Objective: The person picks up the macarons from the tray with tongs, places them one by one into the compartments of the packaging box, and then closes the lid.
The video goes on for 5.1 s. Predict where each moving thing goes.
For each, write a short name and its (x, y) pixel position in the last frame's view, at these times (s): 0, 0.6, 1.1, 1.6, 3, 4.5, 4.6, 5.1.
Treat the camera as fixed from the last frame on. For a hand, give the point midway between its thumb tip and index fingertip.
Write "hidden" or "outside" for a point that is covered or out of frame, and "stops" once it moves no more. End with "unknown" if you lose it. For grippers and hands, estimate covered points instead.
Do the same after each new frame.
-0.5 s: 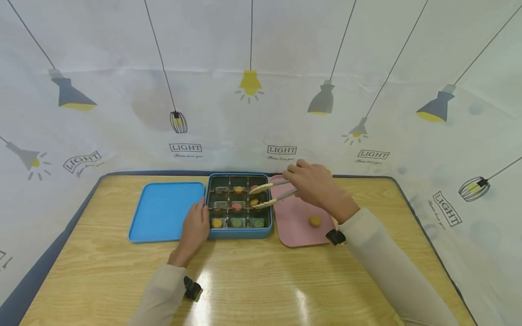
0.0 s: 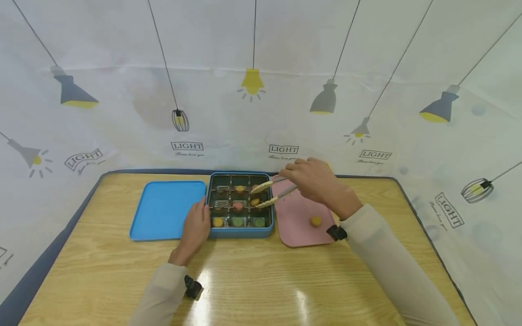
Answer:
metal tongs with cream tips: (280, 189) (279, 188) (279, 188) (292, 182) (252, 198) (326, 214) (333, 218) (344, 230)
right hand: (288, 178) (284, 177) (282, 180) (303, 178) (271, 200) (335, 218) (341, 221) (355, 231)

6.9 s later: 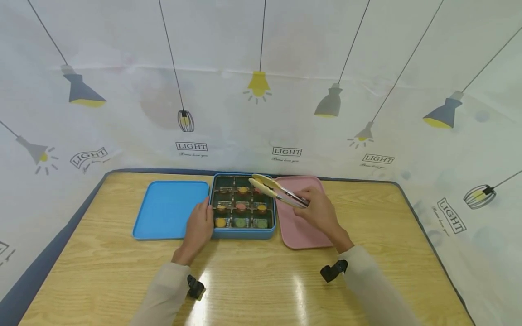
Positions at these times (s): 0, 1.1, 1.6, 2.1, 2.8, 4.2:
metal tongs with cream tips: (281, 193) (251, 189) (250, 189) (257, 185) (303, 186) (364, 222)
yellow-orange macaron: (259, 182) (228, 181) (225, 189) stops
right hand: (293, 199) (263, 194) (262, 195) (272, 193) (308, 193) (358, 224)

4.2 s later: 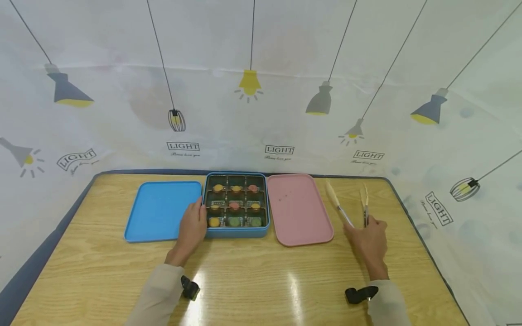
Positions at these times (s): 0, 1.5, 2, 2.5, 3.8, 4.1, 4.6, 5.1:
left hand: (207, 198) (207, 198) (207, 198) (197, 196) (124, 206) (121, 210) (126, 213) (131, 216)
right hand: (351, 220) (314, 204) (293, 202) (276, 200) (202, 202) (192, 204) (185, 209) (184, 211)

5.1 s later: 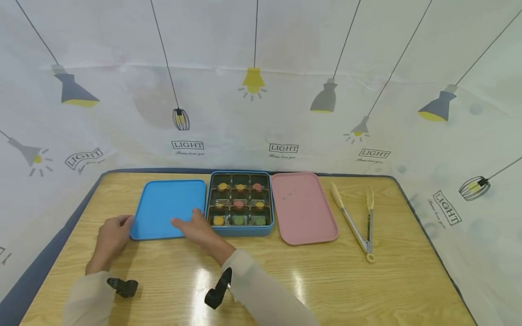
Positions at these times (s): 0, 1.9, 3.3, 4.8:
blue square box lid: (169, 209) (187, 186) (229, 180) (243, 176)
left hand: (137, 214) (157, 190) (197, 180) (213, 172)
right hand: (189, 210) (226, 185) (263, 178) (274, 175)

